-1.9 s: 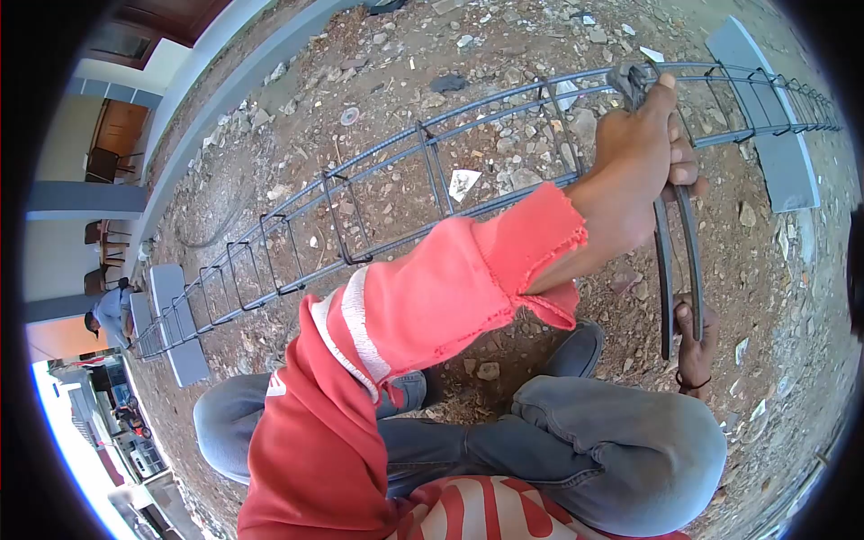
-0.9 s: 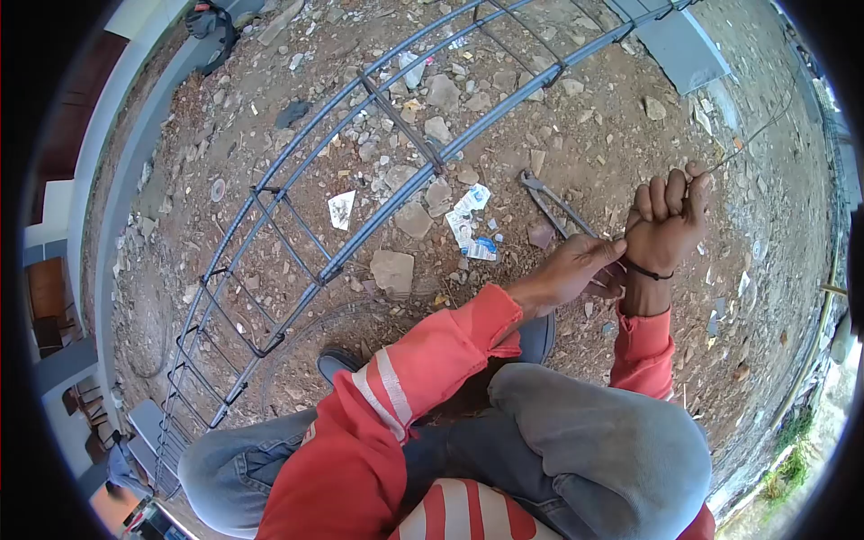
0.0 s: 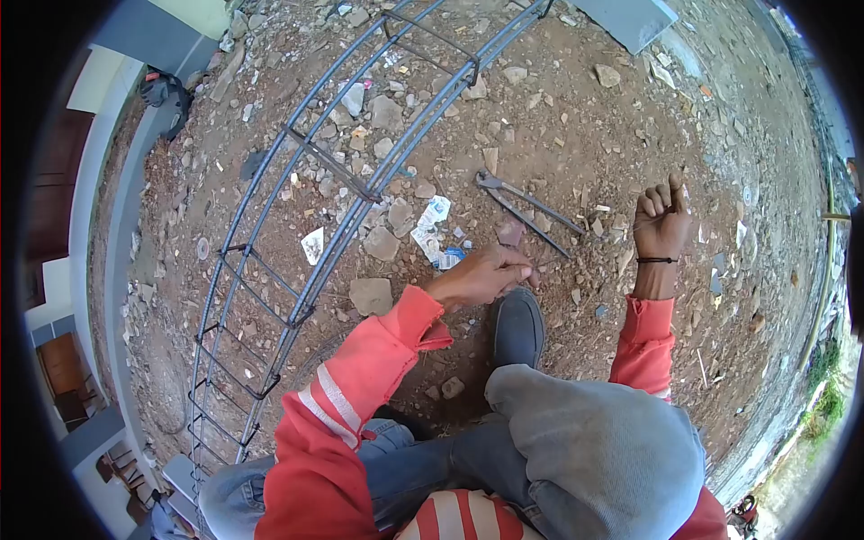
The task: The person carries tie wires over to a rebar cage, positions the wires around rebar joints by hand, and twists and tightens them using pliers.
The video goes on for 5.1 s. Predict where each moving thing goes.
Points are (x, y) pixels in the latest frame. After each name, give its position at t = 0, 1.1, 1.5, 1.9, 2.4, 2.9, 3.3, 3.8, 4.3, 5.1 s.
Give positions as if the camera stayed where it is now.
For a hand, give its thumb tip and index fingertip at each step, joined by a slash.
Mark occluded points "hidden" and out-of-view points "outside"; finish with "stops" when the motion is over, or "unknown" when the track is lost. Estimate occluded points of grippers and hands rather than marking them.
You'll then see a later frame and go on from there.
thin tie wire: (594, 248) (493, 149) (575, 260) (527, 238) (536, 228) (537, 231) (540, 234) (528, 225) (514, 213) (551, 220)
left hand: (531, 275)/(530, 287) (432, 12)/(479, 67) (536, 228)/(550, 257) (521, 235)/(535, 266) (527, 227)/(539, 250) (527, 229)/(543, 247) (529, 232)/(544, 250) (522, 224)/(541, 236) (507, 207)/(522, 211) (409, 175)/(421, 170)
right hand: (682, 184)/(673, 173) (563, 235)/(540, 241) (634, 284)/(631, 275) (536, 229)/(521, 229) (540, 219)/(531, 226) (544, 217)/(537, 201) (548, 221)/(533, 197) (533, 218)/(531, 195) (523, 223)/(510, 216) (686, 262)/(686, 260)

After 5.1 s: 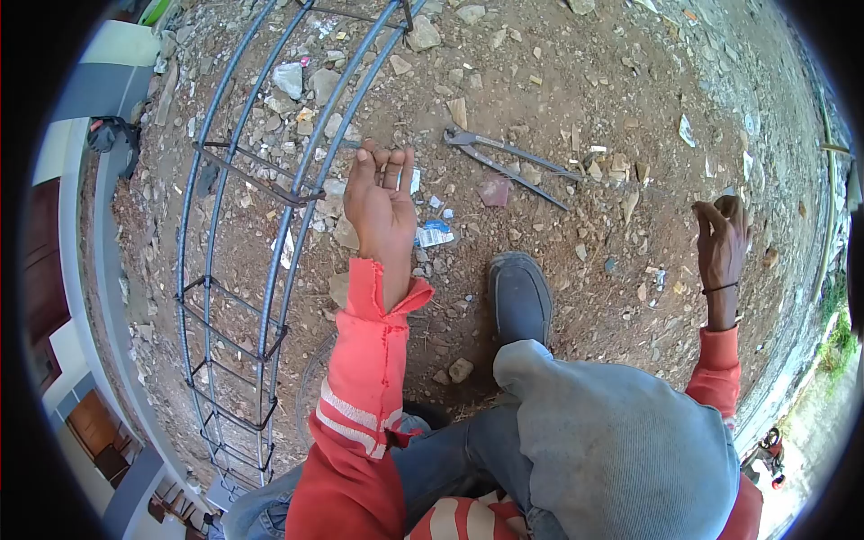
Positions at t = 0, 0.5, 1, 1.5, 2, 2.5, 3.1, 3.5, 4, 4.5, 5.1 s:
thin tie wire: (540, 175) (527, 185) (511, 197) (488, 217) (532, 197) (537, 166) (405, 231) (307, 258) (295, 216) (321, 202) (301, 178)
left hand: (359, 153)/(373, 144) (605, 309)/(603, 325) (485, 149)/(507, 141) (455, 143)/(480, 143) (483, 147)/(503, 153) (454, 146)/(481, 147) (362, 210)/(400, 208) (249, 266)/(241, 259) (272, 202)/(271, 208) (289, 195)/(281, 205) (296, 200)/(284, 207)
right hand: (703, 208)/(702, 205) (815, 107)/(801, 85) (543, 225)/(533, 227) (509, 262)/(505, 265) (535, 231)/(538, 234) (585, 197)/(574, 212) (436, 241)/(425, 243) (354, 241)/(353, 246) (308, 222)/(311, 228) (333, 195)/(341, 191) (296, 162)/(295, 141)

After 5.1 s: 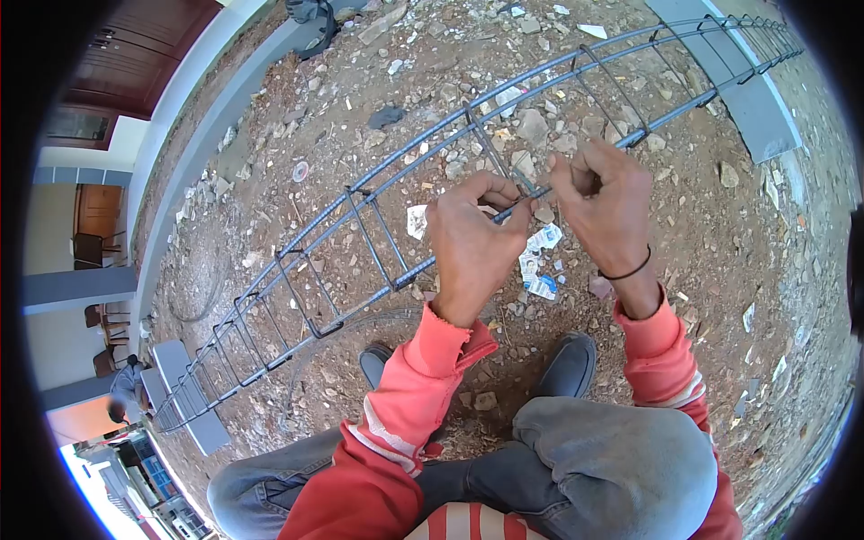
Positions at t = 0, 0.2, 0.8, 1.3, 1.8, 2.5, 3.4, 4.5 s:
thin tie wire: (540, 193) (537, 212) (538, 222) (537, 225) (535, 212) (560, 216) (524, 209) (538, 218)
left hand: (525, 203)/(512, 200) (528, 204)/(515, 200) (531, 209)/(513, 200) (529, 206)/(512, 200) (528, 210)/(513, 202) (538, 230)/(529, 213) (511, 165)/(511, 172) (510, 135)/(503, 139)
right hand: (545, 182)/(553, 169) (552, 220)/(532, 180) (598, 248)/(603, 239) (601, 402)/(610, 377) (542, 221)/(533, 203) (583, 215)/(577, 225) (539, 214)/(525, 236) (634, 296)/(633, 295)

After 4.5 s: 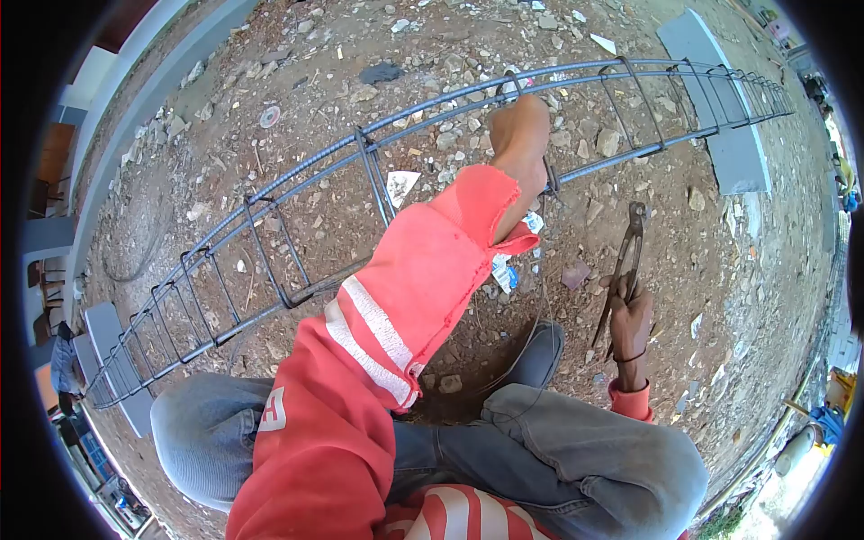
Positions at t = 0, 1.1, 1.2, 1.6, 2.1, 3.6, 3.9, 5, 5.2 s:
long metal pliers: (625, 270) (610, 241) (607, 242) (577, 272) (586, 262) (567, 271) (580, 256) (571, 274) (574, 256)
thin tie wire: (552, 205) (555, 222) (553, 222) (545, 207) hidden (526, 207) (523, 200) (528, 206) (525, 200)
left hand: (543, 119)/(534, 122) (550, 110)/(536, 110) (551, 111)/(536, 109) (543, 116)/(537, 116) (545, 113)/(540, 115) (533, 125)/(526, 123) (526, 114)/(520, 115) stops
right hand: (616, 291)/(617, 291) (640, 273)/(643, 264) (640, 274)/(642, 264) (558, 309)/(563, 279) (584, 307)/(589, 285) (560, 301)/(565, 280) (575, 311)/(584, 280) (554, 314)/(563, 292) (568, 312)/(574, 288)

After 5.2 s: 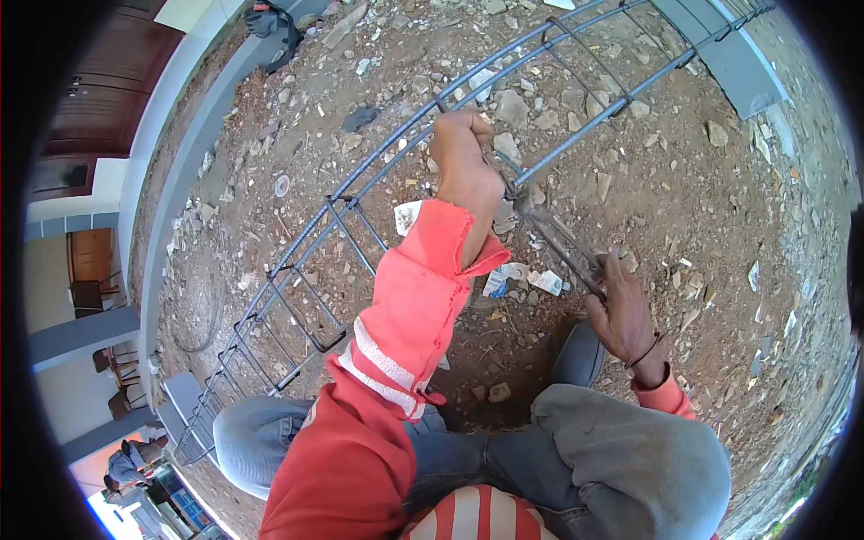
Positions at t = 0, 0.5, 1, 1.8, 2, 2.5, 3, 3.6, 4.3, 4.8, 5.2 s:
long metal pliers: (566, 248) (557, 257) (564, 234) (565, 247) (566, 242) (560, 236) (539, 263) (570, 266) (559, 263) (593, 265) (548, 322)
thin tie wire: (516, 200) (512, 204) (556, 262) (563, 261) (564, 255) (515, 201) (514, 200) (560, 237) (562, 212) (592, 221) (534, 169)
left hand: (476, 121)/(468, 125) (476, 123)/(471, 123) (471, 118)/(470, 121) (475, 120)/(470, 124) (476, 121)/(469, 126) (475, 122)/(469, 124) (464, 129)/(463, 134) (559, 237)/(553, 225) (563, 215)/(560, 218) (581, 219)/(582, 214) (529, 166)/(536, 168)
right hand: (581, 307)/(584, 279) (576, 316)/(597, 320) (615, 276)/(632, 244) (604, 290)/(615, 281) (602, 284)/(612, 271) (564, 265)/(591, 269) (561, 328)/(552, 318) (578, 291)/(555, 306) (572, 288)/(561, 272) (599, 277)/(595, 255) (584, 340)/(573, 316)

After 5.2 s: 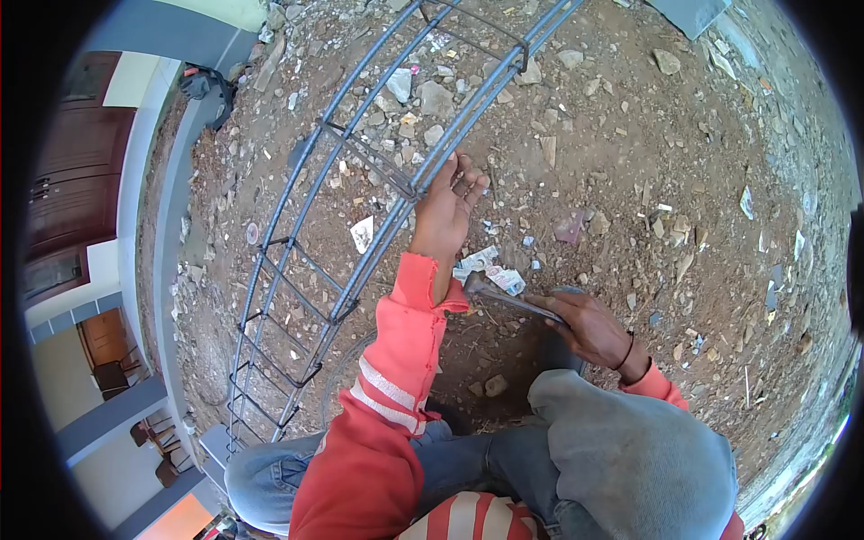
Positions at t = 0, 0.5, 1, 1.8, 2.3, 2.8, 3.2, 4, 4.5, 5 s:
long metal pliers: (529, 305) (675, 252) stops
thin tie wire: (458, 157) (508, 169) (558, 161) (320, 126) (133, 254) (243, 148) (276, 78) (288, 135) (352, 150) (319, 126)
left hand: (450, 156)/(461, 155) (491, 168)/(507, 161) (388, 74)/(451, 41) (296, 140)/(326, 120) (132, 244)/(141, 226) (219, 144)/(251, 143) (263, 96)/(283, 95) (282, 124)/(299, 125) (328, 133)/(333, 147) (313, 107)/(308, 117)
right hand: (555, 321)/(538, 299) (672, 252)/(688, 213) (706, 263)/(679, 274) (569, 164)/(559, 143) (126, 267)/(135, 260) (254, 129)/(267, 137) (278, 50)/(289, 54) (288, 133)/(285, 148) (360, 156)/(367, 168) (328, 139)/(321, 148)

